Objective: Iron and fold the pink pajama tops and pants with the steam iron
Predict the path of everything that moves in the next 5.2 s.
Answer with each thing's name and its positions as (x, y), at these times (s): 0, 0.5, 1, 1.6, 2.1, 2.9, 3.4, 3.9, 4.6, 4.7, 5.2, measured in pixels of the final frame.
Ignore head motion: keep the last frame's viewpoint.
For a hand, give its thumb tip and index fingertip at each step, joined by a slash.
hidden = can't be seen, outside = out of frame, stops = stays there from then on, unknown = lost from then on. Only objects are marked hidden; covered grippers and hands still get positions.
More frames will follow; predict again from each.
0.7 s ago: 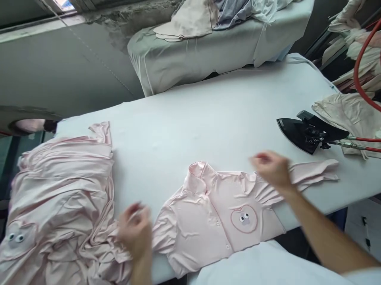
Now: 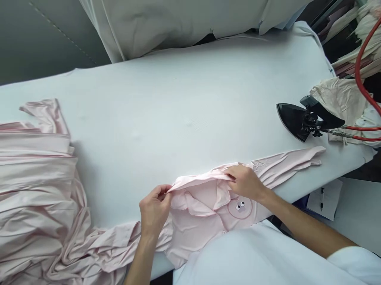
pink pajama top with heart patch: (210, 218) (210, 213) (209, 211) (211, 215) (202, 228) (213, 201) (217, 203) (217, 212) (213, 205) (213, 205) (211, 203)
black steam iron with red hoses: (305, 120) (305, 120) (305, 120) (305, 120) (305, 120) (305, 120) (305, 120) (305, 120) (305, 120) (305, 114) (283, 130)
left hand: (172, 191)/(172, 188) (172, 180)/(164, 176) (175, 183)/(187, 177) (170, 190)/(167, 186) (163, 207)/(166, 211) (220, 162)/(212, 155) (223, 156)/(220, 164) (212, 155)/(217, 161) (229, 226)/(229, 204) (220, 208)/(220, 191) (204, 157)/(193, 156)
right hand: (230, 178)/(226, 177) (219, 163)/(220, 160) (218, 165)/(213, 166) (210, 166)/(207, 160) (171, 181)/(176, 166) (240, 152)/(245, 156) (230, 163)/(233, 167) (227, 192)/(234, 198) (244, 166)/(246, 163) (276, 123)/(283, 115) (283, 131)/(286, 132)

